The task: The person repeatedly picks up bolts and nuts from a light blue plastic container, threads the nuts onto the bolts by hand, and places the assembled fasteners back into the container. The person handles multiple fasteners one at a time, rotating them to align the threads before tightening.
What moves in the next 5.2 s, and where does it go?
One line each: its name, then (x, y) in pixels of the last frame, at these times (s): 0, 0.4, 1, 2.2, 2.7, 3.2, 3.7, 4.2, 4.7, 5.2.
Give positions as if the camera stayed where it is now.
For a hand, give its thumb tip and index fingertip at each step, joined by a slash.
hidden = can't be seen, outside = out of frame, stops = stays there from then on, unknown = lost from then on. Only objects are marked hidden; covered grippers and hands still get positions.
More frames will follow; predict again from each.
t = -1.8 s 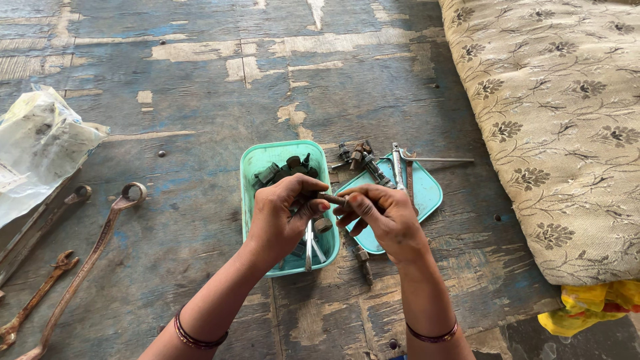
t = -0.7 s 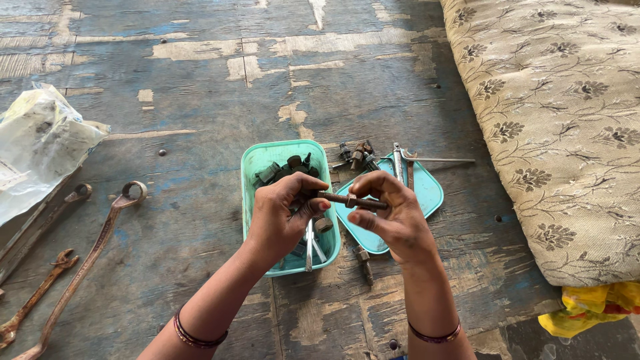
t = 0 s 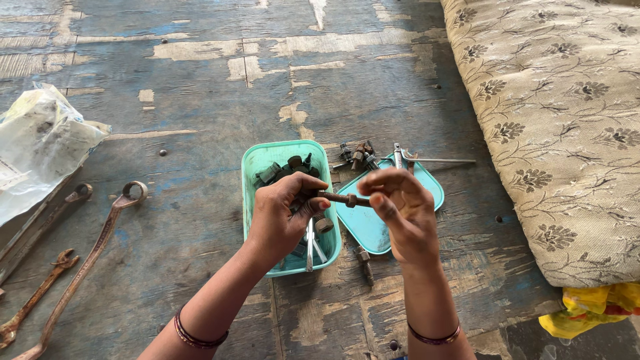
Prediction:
long rusty bolt: (344, 199) (344, 199) (344, 197) (355, 190) (356, 189) (342, 199) (350, 190) (350, 192) (344, 195) (340, 198)
rusty hex nut: (351, 200) (352, 201) (354, 198) (358, 190) (360, 189) (350, 198) (360, 190) (361, 194) (355, 195) (352, 198)
left hand: (329, 202)/(324, 187) (329, 202)/(325, 186) (331, 202)/(323, 187) (338, 205)/(325, 174) (336, 210)/(326, 172) (315, 181)/(308, 205) (324, 195)/(324, 182) (330, 204)/(339, 189) (322, 190)/(316, 193) (319, 185)/(306, 210)
right hand: (374, 200)/(372, 185) (348, 212)/(349, 200) (359, 207)/(356, 179) (363, 197)/(362, 184) (366, 195)/(364, 181) (352, 208)/(350, 194) (366, 194)/(361, 184) (368, 192)/(362, 184) (356, 206)/(355, 194) (352, 210)/(357, 202)

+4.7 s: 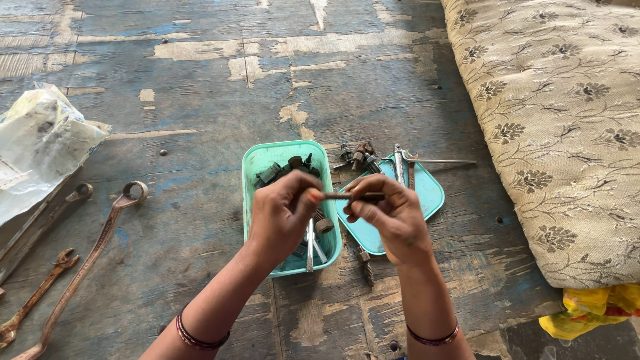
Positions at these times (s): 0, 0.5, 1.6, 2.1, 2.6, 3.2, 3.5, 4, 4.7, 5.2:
left hand: (322, 191)/(316, 193) (319, 186)/(306, 211) (324, 196)/(324, 182) (326, 204)/(328, 176) (322, 191)/(300, 213) (326, 197)/(316, 170) (327, 192)/(316, 189) (321, 189)/(312, 196) stops
right hand: (356, 207)/(355, 195) (352, 211)/(357, 203) (366, 201)/(365, 189) (368, 197)/(367, 187) (350, 211)/(357, 196) (357, 203)/(351, 185) (352, 208)/(354, 190) (364, 198)/(347, 174) (360, 212)/(366, 201) (350, 213)/(351, 205)

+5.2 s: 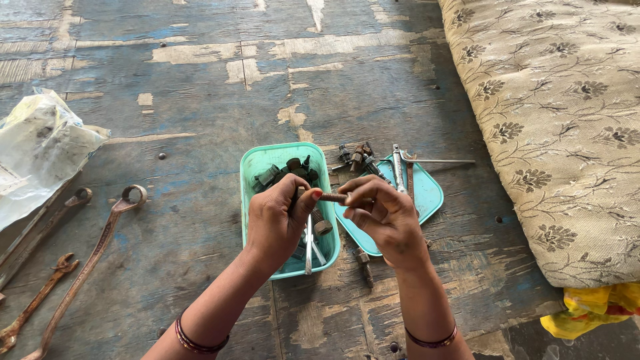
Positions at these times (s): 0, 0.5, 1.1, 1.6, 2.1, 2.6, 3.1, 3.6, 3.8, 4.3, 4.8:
right hand: (348, 214)/(349, 206) (359, 194)/(338, 190) (371, 198)/(364, 172) (365, 192)/(353, 173) (363, 189)/(341, 189) (348, 213)/(350, 188) (366, 188)/(341, 189) (352, 199)/(340, 189) (357, 203)/(348, 177) (365, 202)/(353, 180) (355, 195)/(343, 184)

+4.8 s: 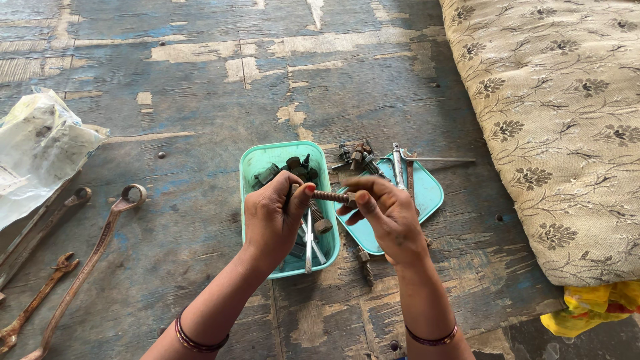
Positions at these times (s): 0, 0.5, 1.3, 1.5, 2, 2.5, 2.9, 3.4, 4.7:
right hand: (355, 194)/(343, 183) (350, 200)/(343, 189) (364, 192)/(345, 189) (352, 201)/(349, 187) (347, 211)/(348, 181) (350, 205)/(350, 181) (355, 198)/(347, 183) (350, 212)/(353, 182) (360, 210)/(358, 183)

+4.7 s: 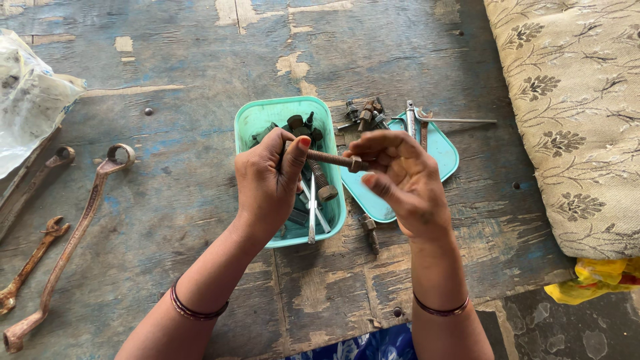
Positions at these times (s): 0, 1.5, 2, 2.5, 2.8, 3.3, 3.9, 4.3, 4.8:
long rusty bolt: (324, 157) (334, 159) (336, 158) (337, 167) (335, 162) (335, 164) (336, 162) (336, 164) (337, 170)
rusty hex nut: (355, 164) (370, 155) (371, 155) (367, 165) (367, 163) (365, 164) (368, 161) (370, 159) (362, 161)
left hand: (307, 142)/(302, 156) (312, 147)/(304, 173) (311, 168)/(300, 182) (309, 164)/(311, 167) (320, 179)/(313, 158) (311, 158)/(309, 172) (309, 180)/(306, 149) (315, 197)/(302, 155) (309, 176)/(308, 166)
right hand: (368, 177)/(367, 145) (368, 158)/(364, 145) (367, 159)/(362, 147) (361, 176)/(357, 160) (360, 176)/(362, 163) (362, 168)/(362, 161) (365, 162)/(362, 156) (361, 169)/(359, 149) (363, 167)/(359, 148)

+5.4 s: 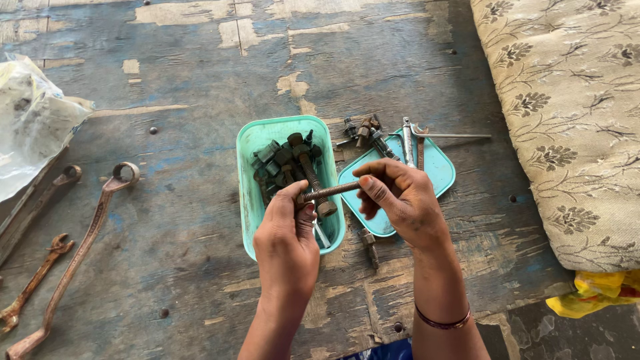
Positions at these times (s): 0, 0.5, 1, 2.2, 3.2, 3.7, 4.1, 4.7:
long rusty bolt: (332, 191) (333, 194) (334, 194) (336, 206) (333, 202) (334, 197) (338, 210) (338, 205)
rusty hex nut: (365, 183) (365, 185) (366, 184) (372, 193) (371, 193) (374, 192) stops
left hand: (309, 203)/(300, 182) (320, 208)/(306, 191) (308, 209)/(298, 185) (314, 221)/(300, 226) (311, 212)/(304, 199) (321, 218)/(290, 177) (305, 212)/(312, 240) (321, 213)/(303, 188)
right hand: (366, 179)/(356, 175) (366, 186)/(359, 175) (359, 197)/(357, 176) (365, 205)/(363, 186) (367, 200)/(360, 186) (372, 193)/(364, 187) (372, 199)/(363, 187) (378, 189)/(369, 188)

